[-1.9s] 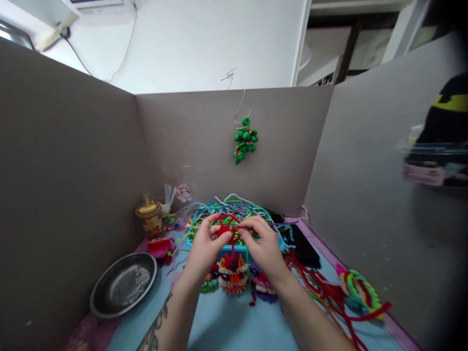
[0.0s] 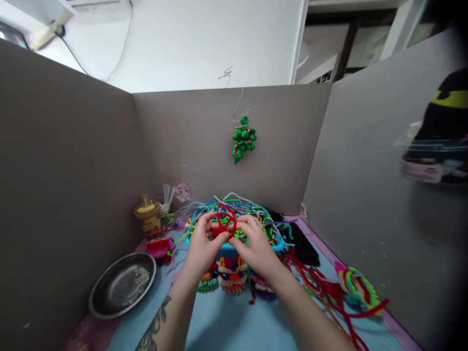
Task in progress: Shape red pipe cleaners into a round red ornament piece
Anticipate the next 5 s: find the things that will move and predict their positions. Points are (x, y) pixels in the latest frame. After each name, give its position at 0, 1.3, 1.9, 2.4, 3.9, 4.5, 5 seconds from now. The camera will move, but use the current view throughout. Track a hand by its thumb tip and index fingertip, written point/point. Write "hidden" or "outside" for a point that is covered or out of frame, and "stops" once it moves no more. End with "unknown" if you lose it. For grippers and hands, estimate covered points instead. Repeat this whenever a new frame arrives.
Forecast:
red pipe cleaner ornament: (225, 225) (231, 232) (226, 229) (225, 230) (232, 226) (240, 219) (236, 220)
left hand: (228, 233)/(219, 216) (236, 247)/(231, 220) (226, 232)/(217, 210) (227, 232)/(215, 211) (219, 227)/(218, 224) (238, 239)/(237, 234) (232, 237)/(233, 241)
right hand: (232, 238)/(231, 235) (235, 236)/(236, 240) (235, 234)/(232, 235) (235, 236)/(233, 242) (240, 223)/(239, 230) (249, 222)/(246, 229) (247, 222)/(243, 229)

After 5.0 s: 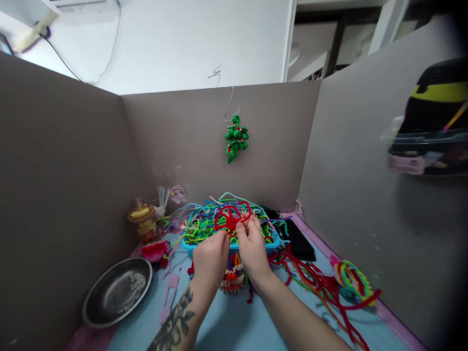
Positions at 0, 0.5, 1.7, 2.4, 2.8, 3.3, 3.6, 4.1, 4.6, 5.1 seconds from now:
red pipe cleaner ornament: (230, 220) hidden (240, 296) (243, 298) (241, 299) (240, 300) (238, 303) (232, 299) (244, 313) (245, 318)
left hand: (226, 237)/(228, 242) (224, 238)/(222, 234) (236, 305)/(236, 316) (236, 305)/(235, 287) (237, 304)/(233, 288) (237, 305)/(235, 291) (243, 317)/(241, 298) (236, 307)/(231, 294) (247, 328)/(245, 310) (247, 330)/(244, 310)

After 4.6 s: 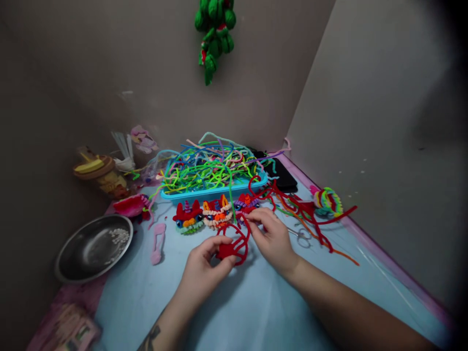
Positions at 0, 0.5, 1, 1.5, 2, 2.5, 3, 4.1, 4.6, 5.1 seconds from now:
red pipe cleaner ornament: (232, 248) (233, 251) (227, 247) (230, 252) (224, 242) (223, 243) (224, 242) (220, 242) (224, 244) (227, 244)
left hand: (235, 259)/(232, 244) (235, 261)/(232, 245) (230, 254)/(226, 239) (231, 257)/(227, 242) (229, 250)/(224, 236) (227, 249)/(222, 235) (225, 245)/(218, 232) (223, 242)/(216, 231) (231, 249)/(225, 236) (227, 246)/(224, 230)
right hand: (253, 223)/(245, 222) (251, 228)/(241, 227) (251, 230)/(243, 228) (249, 230)/(240, 227) (249, 236)/(241, 238) (240, 241)/(236, 241) (226, 269)/(228, 223) (224, 295)/(222, 298) (238, 241)/(233, 238) (235, 245)/(230, 243)

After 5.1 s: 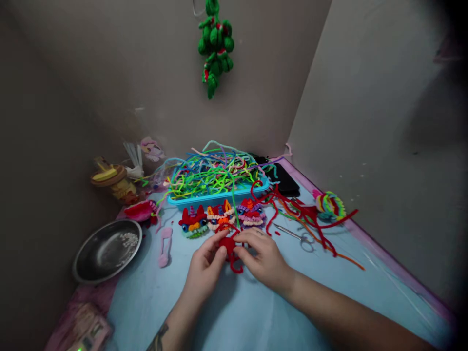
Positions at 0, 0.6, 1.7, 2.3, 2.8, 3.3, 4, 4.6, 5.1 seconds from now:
left hand: (229, 247)/(227, 232) (231, 248)/(225, 233) (222, 243)/(219, 233) (228, 248)/(227, 239) (227, 249)/(227, 240) (231, 251)/(232, 241) (229, 249)/(224, 244) (225, 244)/(220, 231) (224, 249)/(220, 234)
right hand: (237, 247)/(232, 244) (239, 244)/(237, 250) (237, 264)/(231, 271) (236, 247)/(234, 249) (234, 248)/(233, 252) (239, 243)/(240, 253) (238, 247)/(237, 253) (237, 242)/(237, 241) (233, 245)/(236, 252)

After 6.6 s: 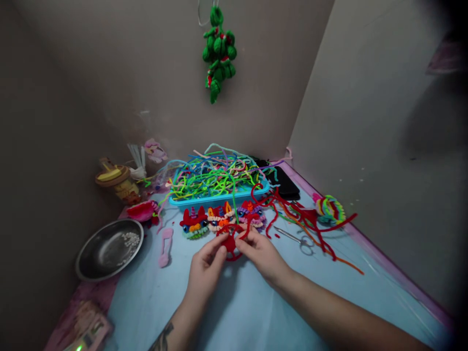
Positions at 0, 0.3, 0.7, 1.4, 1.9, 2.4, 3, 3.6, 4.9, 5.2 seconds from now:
red pipe cleaner ornament: (232, 244) (229, 239) (228, 244) (226, 255) (227, 252) (226, 257) (233, 233) (229, 243) (229, 247) (231, 246)
left hand: (228, 247)/(227, 235) (214, 238)/(210, 232) (213, 238)/(207, 231) (216, 242)/(211, 232) (213, 237)/(212, 231) (216, 243)/(214, 232) (224, 244)/(215, 230) (231, 249)/(224, 231) stops
right hand: (235, 240)/(235, 246) (239, 236)/(238, 240) (238, 239)/(240, 246) (234, 250)/(235, 256) (234, 247)/(236, 254) (232, 251)/(235, 259) (244, 230)/(241, 235) (236, 240)/(242, 245) (239, 243)/(241, 234) (238, 243)/(247, 239)

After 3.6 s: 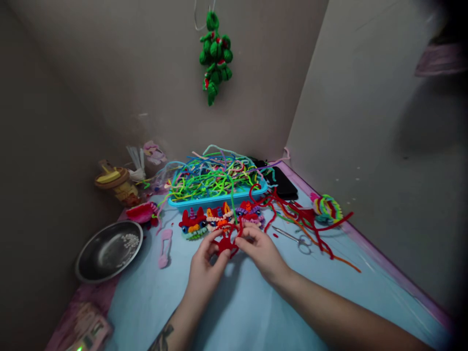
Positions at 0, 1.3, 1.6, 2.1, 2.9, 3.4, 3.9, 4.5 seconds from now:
red pipe cleaner ornament: (227, 243) (228, 247) (229, 246) (230, 267) (229, 268) (229, 270) (230, 235) (234, 252)
left hand: (230, 249)/(222, 232) (229, 252)/(223, 232) (229, 252)/(223, 230) (226, 249)/(227, 253) (227, 250)/(222, 259) (229, 249)/(224, 258) (217, 239)/(213, 229) (225, 255)/(230, 253)
right hand: (235, 239)/(240, 245) (237, 243)/(239, 234) (236, 243)/(245, 239) (232, 258)/(237, 253) (230, 259)/(234, 253) (230, 257)/(233, 260) (243, 229)/(247, 232) (235, 243)/(237, 248)

